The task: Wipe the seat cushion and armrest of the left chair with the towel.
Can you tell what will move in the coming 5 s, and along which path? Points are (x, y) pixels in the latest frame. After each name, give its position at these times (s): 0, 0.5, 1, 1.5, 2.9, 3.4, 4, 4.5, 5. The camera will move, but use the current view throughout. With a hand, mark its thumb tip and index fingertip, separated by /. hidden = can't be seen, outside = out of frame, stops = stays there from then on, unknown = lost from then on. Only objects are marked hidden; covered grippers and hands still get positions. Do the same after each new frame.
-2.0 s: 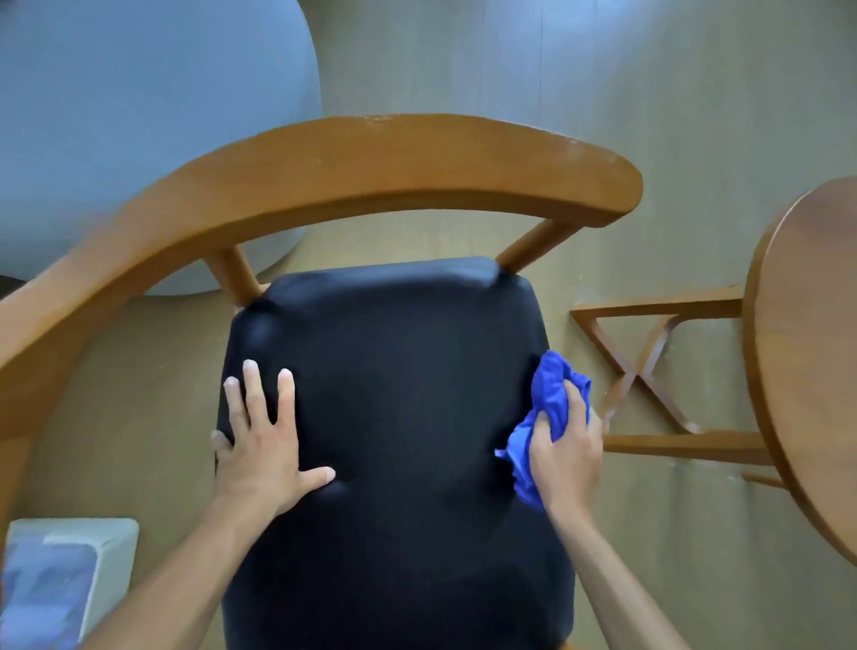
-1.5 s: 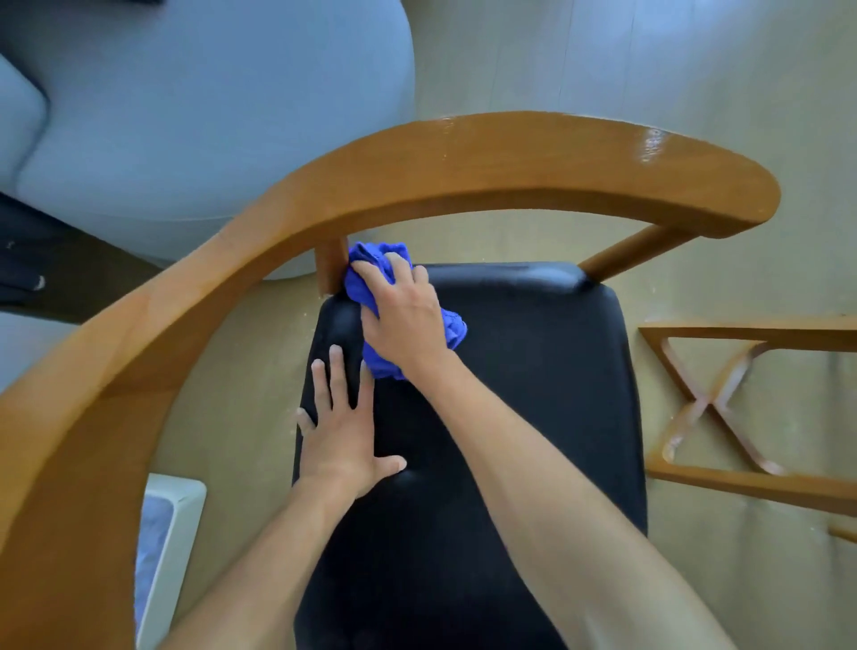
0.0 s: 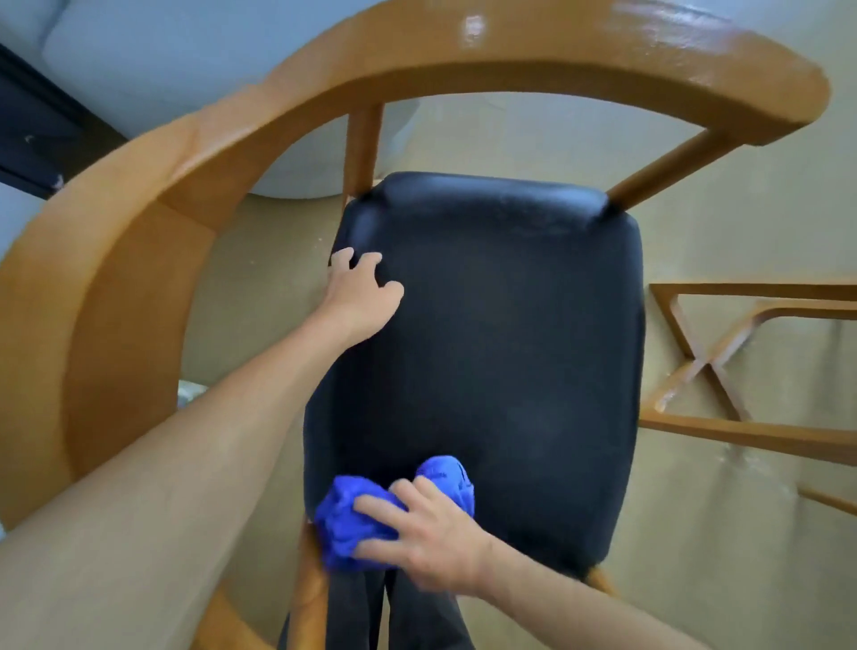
blue towel: (388, 513) (564, 378) (555, 446) hidden hidden hidden hidden hidden hidden
left hand: (389, 280)/(375, 248) (398, 369)/(382, 281) (447, 420)/(489, 390) unknown
right hand: (404, 533)/(370, 544) (559, 392)/(544, 350) (543, 456)/(602, 348) unknown

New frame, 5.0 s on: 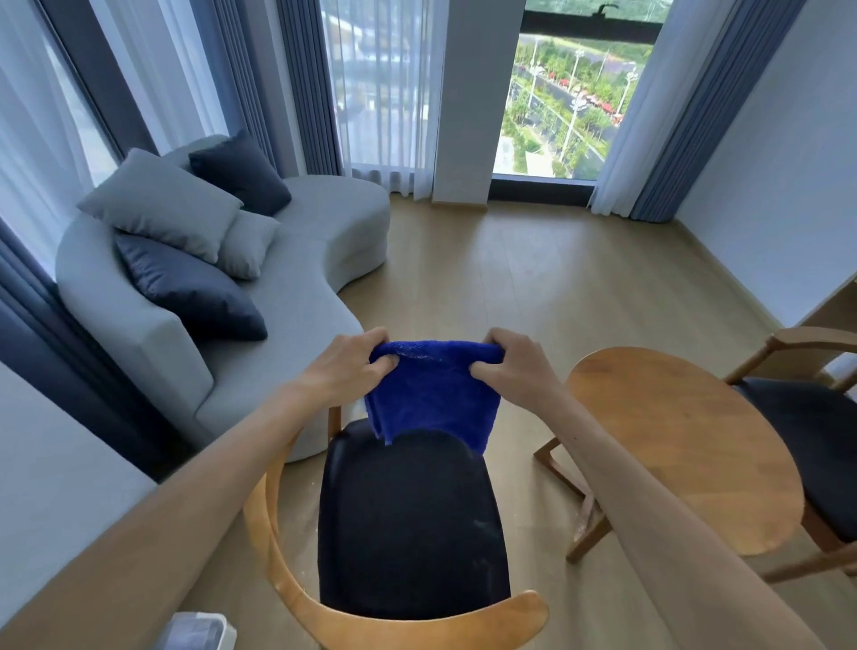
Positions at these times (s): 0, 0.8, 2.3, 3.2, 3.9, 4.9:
blue towel: (433, 391) (443, 397) (414, 501) (477, 592) (450, 431) (337, 485)
left hand: (393, 351)/(386, 361) (442, 381)/(435, 344) (365, 490)/(360, 468) (361, 494)/(360, 470) (370, 498)/(360, 479) (338, 536)/(329, 525)
right hand: (480, 365)/(482, 364) (465, 370)/(457, 352) (394, 506)/(404, 488) (497, 595)/(471, 600) (437, 437)/(443, 417) (339, 498)/(319, 497)

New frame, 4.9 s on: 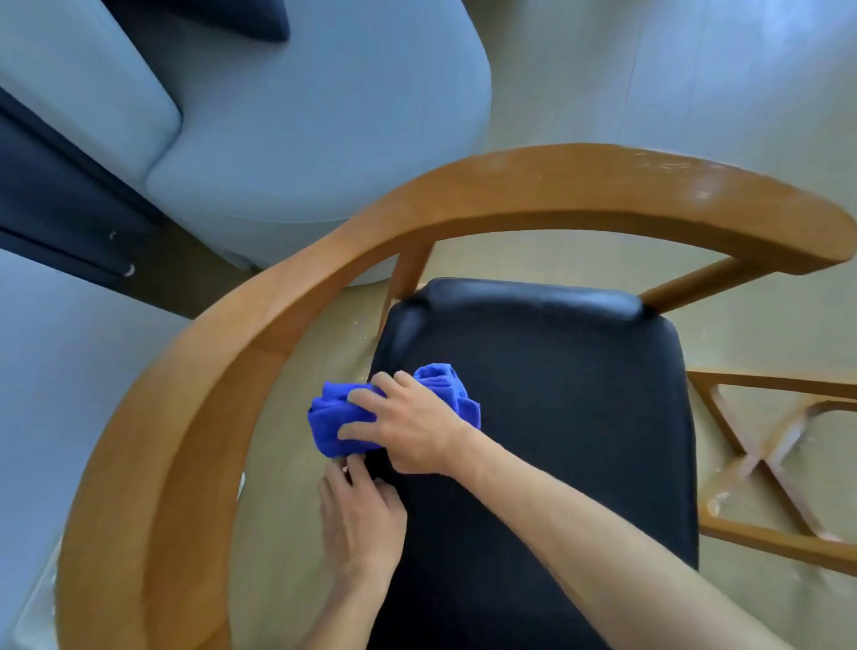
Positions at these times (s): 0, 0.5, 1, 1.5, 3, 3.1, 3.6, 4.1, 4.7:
blue towel: (391, 411) (415, 446) (445, 407) (454, 378) (442, 561) (442, 558) (412, 403) outside hidden
left hand: (380, 501)/(367, 473) (357, 512)/(360, 495) (431, 402)/(395, 375) (476, 405)/(460, 348) (468, 579)/(461, 508) (466, 563)/(460, 501) (422, 386)/(406, 340) (465, 618)/(433, 558) unknown
right hand: (393, 439)/(353, 428) (427, 475)/(378, 457) (534, 403)/(529, 367) (578, 440)/(592, 401) (579, 439)/(595, 399) (579, 439)/(595, 399) (576, 440)/(592, 400) (604, 507)/(591, 467) unknown

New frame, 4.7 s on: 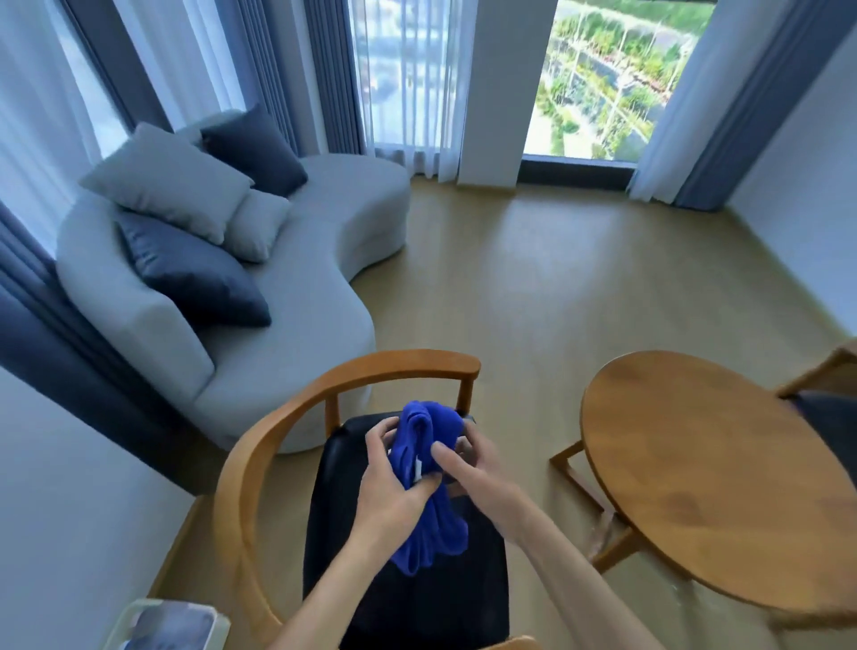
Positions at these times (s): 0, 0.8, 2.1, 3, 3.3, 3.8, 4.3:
blue towel: (427, 482) (410, 422) (435, 401) (672, 487) outside outside outside
left hand: (439, 467)/(408, 418) (363, 378)/(374, 366) (393, 350)/(392, 326) (635, 380)/(638, 375) outside outside outside
right hand: (430, 444)/(427, 427) (515, 396)/(493, 380) (548, 400)/(536, 386) (811, 461)/(794, 446) outside outside outside

